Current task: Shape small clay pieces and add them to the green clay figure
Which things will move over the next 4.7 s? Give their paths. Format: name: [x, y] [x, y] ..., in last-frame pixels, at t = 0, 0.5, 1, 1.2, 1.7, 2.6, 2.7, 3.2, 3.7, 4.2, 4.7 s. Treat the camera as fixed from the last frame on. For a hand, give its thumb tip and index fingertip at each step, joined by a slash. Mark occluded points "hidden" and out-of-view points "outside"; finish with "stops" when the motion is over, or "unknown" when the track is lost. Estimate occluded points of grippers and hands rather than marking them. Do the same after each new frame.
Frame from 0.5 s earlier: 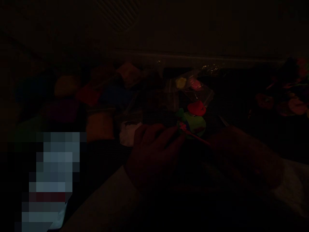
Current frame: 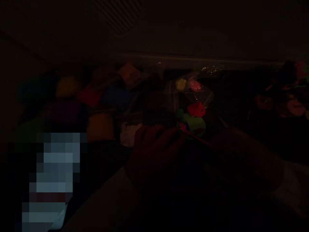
left hand: [178, 151]/[185, 136] [179, 150]/[186, 138] [161, 145]/[163, 132] [148, 148]/[149, 137] [149, 160]/[153, 151] [140, 164]/[144, 161] [137, 162]/[144, 155] [138, 164]/[143, 160] [145, 162]/[149, 155] [147, 160]/[154, 152] [155, 163]/[151, 159]

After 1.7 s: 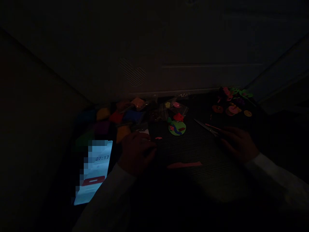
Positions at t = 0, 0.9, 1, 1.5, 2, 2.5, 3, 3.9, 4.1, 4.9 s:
left hand: [154, 148]/[156, 145] [148, 153]/[150, 152] [147, 150]/[150, 148] [148, 150]/[150, 150] [152, 148]/[153, 146] [153, 147]/[156, 144] [157, 147]/[155, 148] [156, 139]/[154, 140] [152, 117]/[155, 118] unknown
right hand: [222, 141]/[220, 131] [225, 142]/[221, 131] [224, 142]/[221, 131] [225, 142]/[222, 132] [225, 142]/[222, 132] [224, 142]/[221, 131] [224, 141]/[222, 131] [225, 140]/[223, 131] [229, 132]/[227, 124] unknown

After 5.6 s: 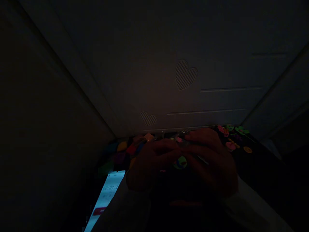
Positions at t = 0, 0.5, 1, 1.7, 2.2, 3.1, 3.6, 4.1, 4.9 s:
left hand: [180, 152]/[182, 155] [180, 153]/[180, 156] [151, 146]/[153, 146] [161, 165]/[161, 163] stops
right hand: [187, 155]/[183, 150] [187, 159]/[183, 156] [211, 183]/[210, 182] [192, 187]/[192, 184] [194, 192]/[188, 180] [196, 200]/[186, 186] [201, 194]/[190, 180] [198, 199]/[188, 186] [197, 190]/[189, 178]

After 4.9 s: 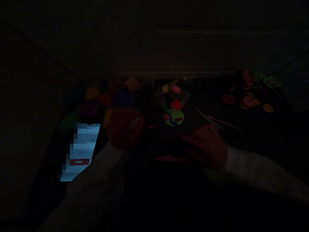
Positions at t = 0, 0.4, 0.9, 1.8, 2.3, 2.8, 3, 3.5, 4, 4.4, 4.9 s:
left hand: [142, 121]/[143, 118] [142, 121]/[143, 118] [143, 120]/[144, 119] [144, 120]/[144, 119] [144, 119]/[143, 119] [144, 119]/[143, 118] [144, 118]/[143, 118] [146, 120]/[147, 119] [155, 129]/[158, 126] [153, 127]/[157, 123] [174, 147]/[178, 145]
right hand: [189, 149]/[181, 137] [186, 150]/[177, 139] [184, 154]/[176, 142] [183, 156]/[176, 142] [191, 149]/[182, 140] [186, 151]/[178, 141] [186, 152]/[179, 141] [188, 150]/[181, 143] [188, 145]/[185, 141] [191, 143]/[186, 137] [190, 155]/[184, 150]

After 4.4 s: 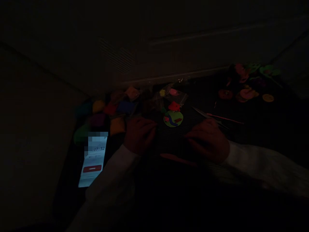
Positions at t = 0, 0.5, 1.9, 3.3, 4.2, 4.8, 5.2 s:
left hand: [155, 130]/[158, 126] [174, 147]/[178, 144] [177, 152]/[179, 151] [176, 150]/[177, 150] [177, 150]/[178, 149] [176, 150]/[178, 147] [176, 150]/[180, 146]
right hand: [191, 141]/[186, 136] [190, 152]/[183, 148] [181, 153]/[178, 149] [183, 151]/[180, 148] [182, 153]/[180, 148] [183, 152]/[181, 145] [184, 149]/[182, 144]

